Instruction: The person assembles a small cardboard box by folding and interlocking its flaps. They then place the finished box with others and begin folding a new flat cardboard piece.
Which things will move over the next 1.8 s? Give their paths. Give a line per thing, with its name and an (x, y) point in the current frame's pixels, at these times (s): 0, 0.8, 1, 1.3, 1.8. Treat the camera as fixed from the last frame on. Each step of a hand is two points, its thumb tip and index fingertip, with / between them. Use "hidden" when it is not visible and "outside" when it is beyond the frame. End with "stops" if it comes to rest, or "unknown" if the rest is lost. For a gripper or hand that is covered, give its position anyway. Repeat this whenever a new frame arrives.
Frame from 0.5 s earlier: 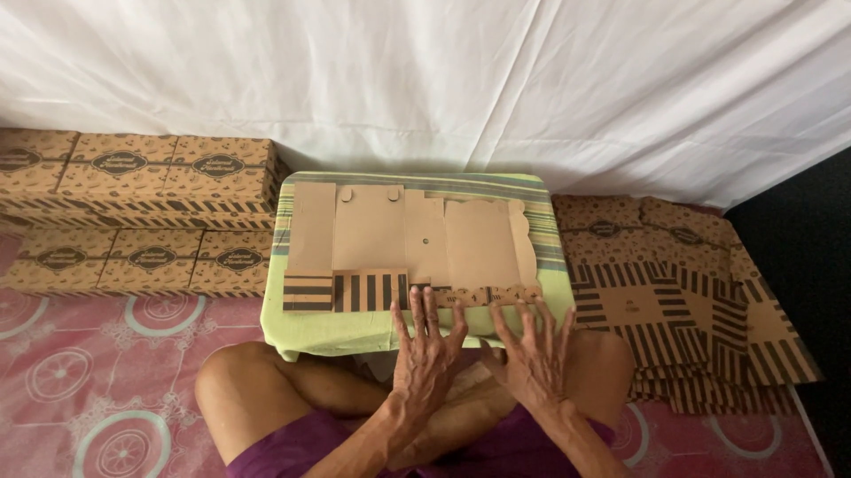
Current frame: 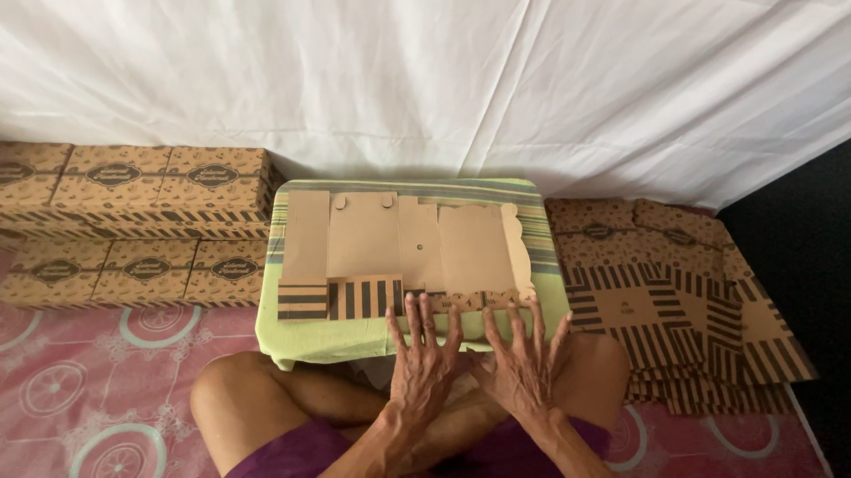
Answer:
left hand: (443, 345)/(456, 305) (437, 349)/(455, 307) (445, 346)/(453, 307) (422, 332)/(442, 305) (432, 328)/(445, 301)
right hand: (460, 362)/(487, 308) (471, 356)/(497, 301) (459, 356)/(474, 303) (462, 348)/(470, 301) (452, 347)/(454, 302)

